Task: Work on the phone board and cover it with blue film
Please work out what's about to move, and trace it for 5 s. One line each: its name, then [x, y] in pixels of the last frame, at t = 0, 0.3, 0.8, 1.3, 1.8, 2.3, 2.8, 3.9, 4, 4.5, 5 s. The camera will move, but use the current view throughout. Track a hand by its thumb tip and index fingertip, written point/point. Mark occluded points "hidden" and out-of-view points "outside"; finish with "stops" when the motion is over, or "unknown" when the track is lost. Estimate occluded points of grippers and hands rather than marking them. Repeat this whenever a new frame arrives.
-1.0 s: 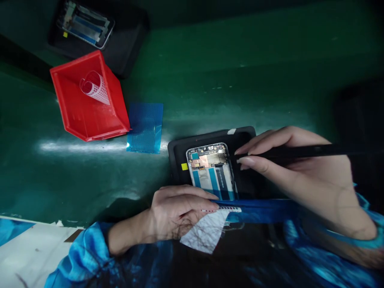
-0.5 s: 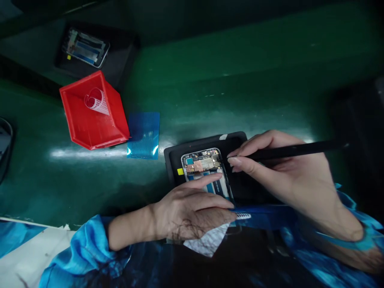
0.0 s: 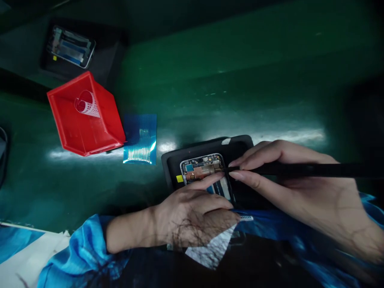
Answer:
black tweezers: [306, 170] [297, 172] [290, 163] [289, 160] [289, 158] [286, 174] [285, 149] [281, 153] [281, 153] [285, 155] [289, 160]
white sticker sheet: [213, 246] [212, 247] [211, 247] [211, 246] [211, 246] [211, 247] [211, 251] [213, 260] [216, 255] [234, 235] [249, 216]
right hand: [240, 180]/[248, 170] [243, 182]/[250, 172] [242, 174]/[251, 167] [239, 171]/[247, 165] [238, 171]/[246, 163] [241, 182]/[244, 172] [239, 175]/[242, 167] unknown

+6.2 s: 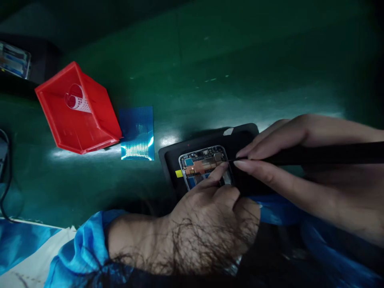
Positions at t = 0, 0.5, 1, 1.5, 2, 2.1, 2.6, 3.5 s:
black tweezers: [312, 155] [317, 181] [306, 184] [304, 183] [307, 184] [307, 184] [304, 182] [303, 171]
long blue film strip: [285, 212] [272, 214] [269, 214] [268, 214] [269, 213] [269, 214] [268, 213] [272, 212]
left hand: [245, 220]/[246, 217] [225, 229]/[236, 225] [225, 230]/[237, 225] [224, 231]/[238, 225] [224, 232]/[238, 224] [223, 231]/[237, 223] [225, 230]/[237, 225] [225, 228]/[236, 226]
right hand: [254, 176]/[261, 163] [260, 175]/[276, 179] [259, 182]/[271, 188] [256, 180]/[267, 189] [257, 184]/[271, 189] [258, 183]/[269, 188] [253, 180]/[264, 181] [254, 173]/[270, 176]

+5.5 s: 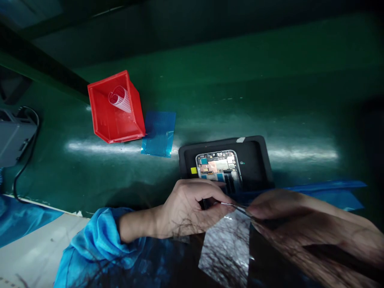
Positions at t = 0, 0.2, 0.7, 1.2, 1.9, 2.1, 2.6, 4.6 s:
black tweezers: hidden hidden hidden [346, 204] [291, 155] [292, 158] [282, 178] outside
long blue film strip: [300, 192] [303, 192] [302, 192] [279, 211] [261, 206] [262, 206] [260, 210] hidden
white sticker sheet: [227, 246] [227, 247] [226, 247] [223, 243] [219, 239] [219, 239] [218, 242] hidden
black tray with phone frame: [223, 186] [223, 186] [223, 186] [223, 186] [223, 186] [223, 186] [223, 186] [337, 104]
left hand: [231, 210]/[234, 207] [231, 210]/[234, 207] [232, 210]/[233, 207] [230, 215]/[234, 211] [225, 218]/[234, 212] [224, 215]/[233, 212] [226, 214]/[231, 215] unknown

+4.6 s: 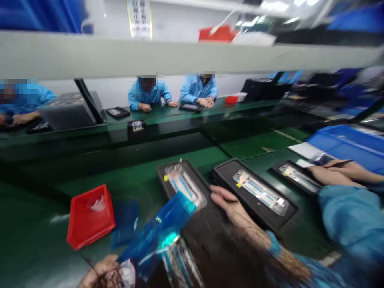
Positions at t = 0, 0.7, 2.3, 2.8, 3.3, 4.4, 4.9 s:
black tweezers: [227, 199] [191, 182] hidden hidden outside hidden hidden
long blue film strip: hidden [158, 219] [261, 235] [173, 230] [118, 252] [201, 247] [195, 239]
black tray with phone frame: [186, 190] [139, 169] stops
black tray with phone frame: [257, 192] [257, 192] hidden hidden outside [184, 281] [184, 281]
right hand: [213, 189]/[210, 182] [183, 181]/[182, 176] unknown

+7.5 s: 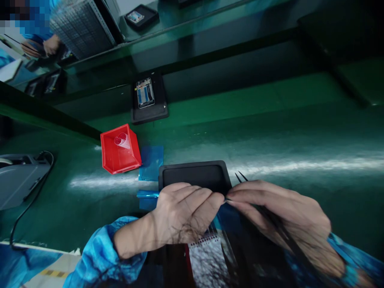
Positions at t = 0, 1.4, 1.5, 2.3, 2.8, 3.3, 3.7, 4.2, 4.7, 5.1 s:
black tweezers: [273, 222] [278, 215] [287, 217] [276, 225] [287, 227] [268, 226] [284, 228] [275, 224] [285, 224] [300, 219]
left hand: [213, 207]/[220, 201] [215, 207]/[216, 191] [213, 206]/[212, 189] [212, 212]/[222, 201] [210, 210]/[217, 200] [211, 213]/[221, 203] [209, 208]/[215, 199] [212, 212]/[220, 202] [204, 211]/[212, 204] [202, 207]/[208, 192]
right hand: [242, 209]/[233, 202] [245, 209]/[235, 201] [247, 207]/[242, 200] [246, 213]/[229, 202] [251, 212]/[239, 201] [247, 214]/[229, 204] [256, 213]/[239, 202] [249, 212]/[231, 199] [254, 208]/[241, 198] [263, 204]/[254, 195]

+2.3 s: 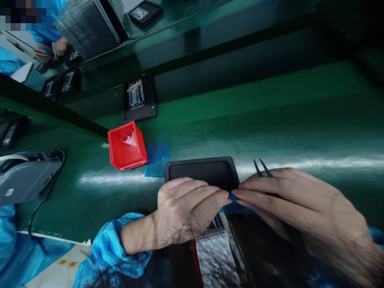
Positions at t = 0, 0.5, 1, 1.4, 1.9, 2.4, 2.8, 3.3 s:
black tweezers: [288, 220] [300, 223] [279, 221] [297, 224] [287, 219] [297, 220] [315, 215] [314, 214]
left hand: [219, 207]/[230, 196] [217, 205]/[225, 195] [218, 208]/[229, 197] [216, 203]/[222, 194] [220, 206]/[228, 196] [211, 206]/[220, 199] [209, 201]/[215, 186] [210, 204]/[214, 193]
right hand: [255, 208]/[238, 197] [261, 208]/[248, 196] [257, 209]/[238, 199] [266, 209]/[248, 196] [258, 208]/[240, 194] [264, 204]/[250, 193] [274, 199]/[264, 190] [271, 200]/[262, 190]

